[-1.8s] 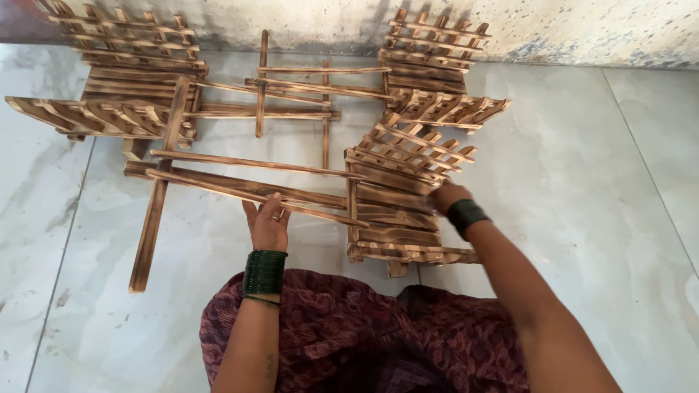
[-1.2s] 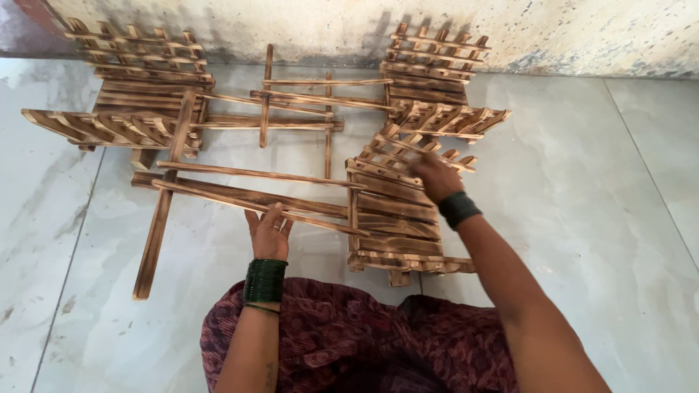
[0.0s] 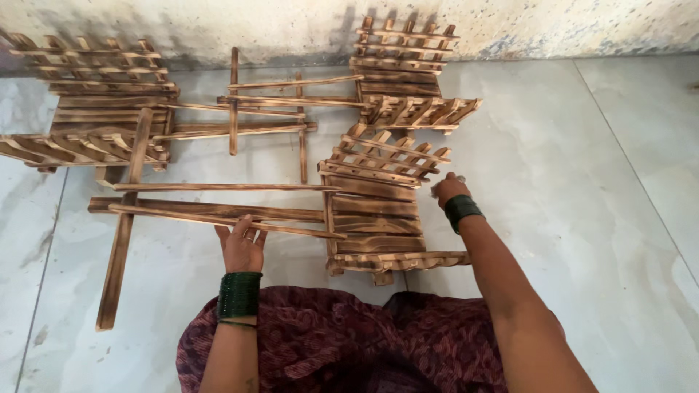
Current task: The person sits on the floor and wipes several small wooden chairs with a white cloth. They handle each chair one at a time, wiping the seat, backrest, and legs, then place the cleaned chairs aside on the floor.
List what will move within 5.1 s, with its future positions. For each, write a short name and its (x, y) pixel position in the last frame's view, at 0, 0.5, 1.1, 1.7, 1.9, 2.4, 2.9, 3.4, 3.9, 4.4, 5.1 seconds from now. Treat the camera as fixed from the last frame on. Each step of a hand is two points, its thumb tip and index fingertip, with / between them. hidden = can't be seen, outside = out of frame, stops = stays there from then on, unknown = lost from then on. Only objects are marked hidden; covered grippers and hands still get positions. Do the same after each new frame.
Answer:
small wooden cart with slatted sides and long shafts: (351, 210) (350, 209) (350, 209) (351, 208) (349, 208) (351, 209) (354, 207) (367, 219) (379, 215) (380, 206) (382, 200)
crumpled white cloth: (436, 191) (359, 179) (388, 193) (399, 227) (359, 238) (415, 236) (439, 229) (466, 186) (455, 133) (440, 92) (416, 121)
left hand: (249, 220)/(219, 209) (249, 221)/(220, 207) (249, 220)/(218, 208) (254, 218)/(221, 205) (253, 216)/(223, 206) (257, 217)/(224, 205) (257, 213)/(226, 193) (263, 218)/(241, 210) (257, 217)/(254, 215) (250, 220)/(258, 217) (249, 213)/(259, 219)
right hand: (438, 191)/(423, 190) (369, 191)/(352, 192) (384, 194)/(383, 195) (403, 236)/(402, 236) (365, 236)/(361, 243) (421, 246)/(415, 242) (425, 271)/(430, 246) (457, 217)/(458, 209) (452, 168)/(455, 165) (442, 127)/(435, 111) (423, 132)/(414, 120)

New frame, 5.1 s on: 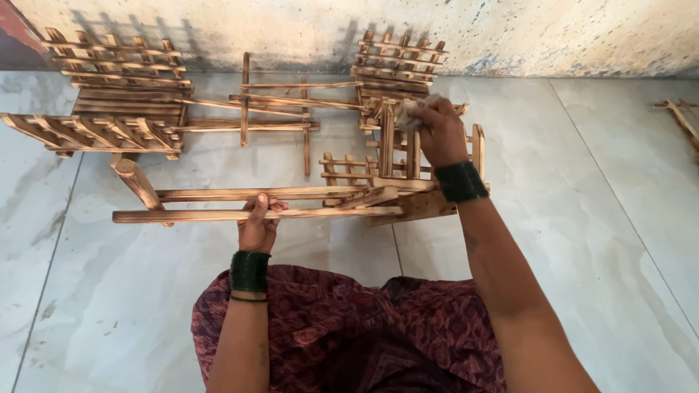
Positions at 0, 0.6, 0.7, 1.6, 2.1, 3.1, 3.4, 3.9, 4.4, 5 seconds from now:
crumpled white cloth: (413, 114) (397, 121) (396, 137) (458, 174) (464, 191) (468, 195) (441, 172) (446, 181) (436, 199) (386, 217)
left hand: (261, 193)/(270, 199) (263, 193)/(271, 198) (263, 194)/(271, 198) (259, 190)/(267, 193) (258, 191)/(265, 191) (251, 191)/(258, 193) (251, 187)/(260, 190) (254, 189)/(264, 182) (253, 189)/(262, 187) (254, 188)/(264, 189)
right hand: (419, 124)/(412, 112) (407, 129)/(394, 123) (403, 150)/(389, 142) (474, 175)/(460, 166) (481, 196)/(468, 191) (478, 192)/(466, 188) (448, 170)/(438, 172) (439, 201)/(431, 190) (431, 223)/(424, 212) (392, 227)/(396, 207)

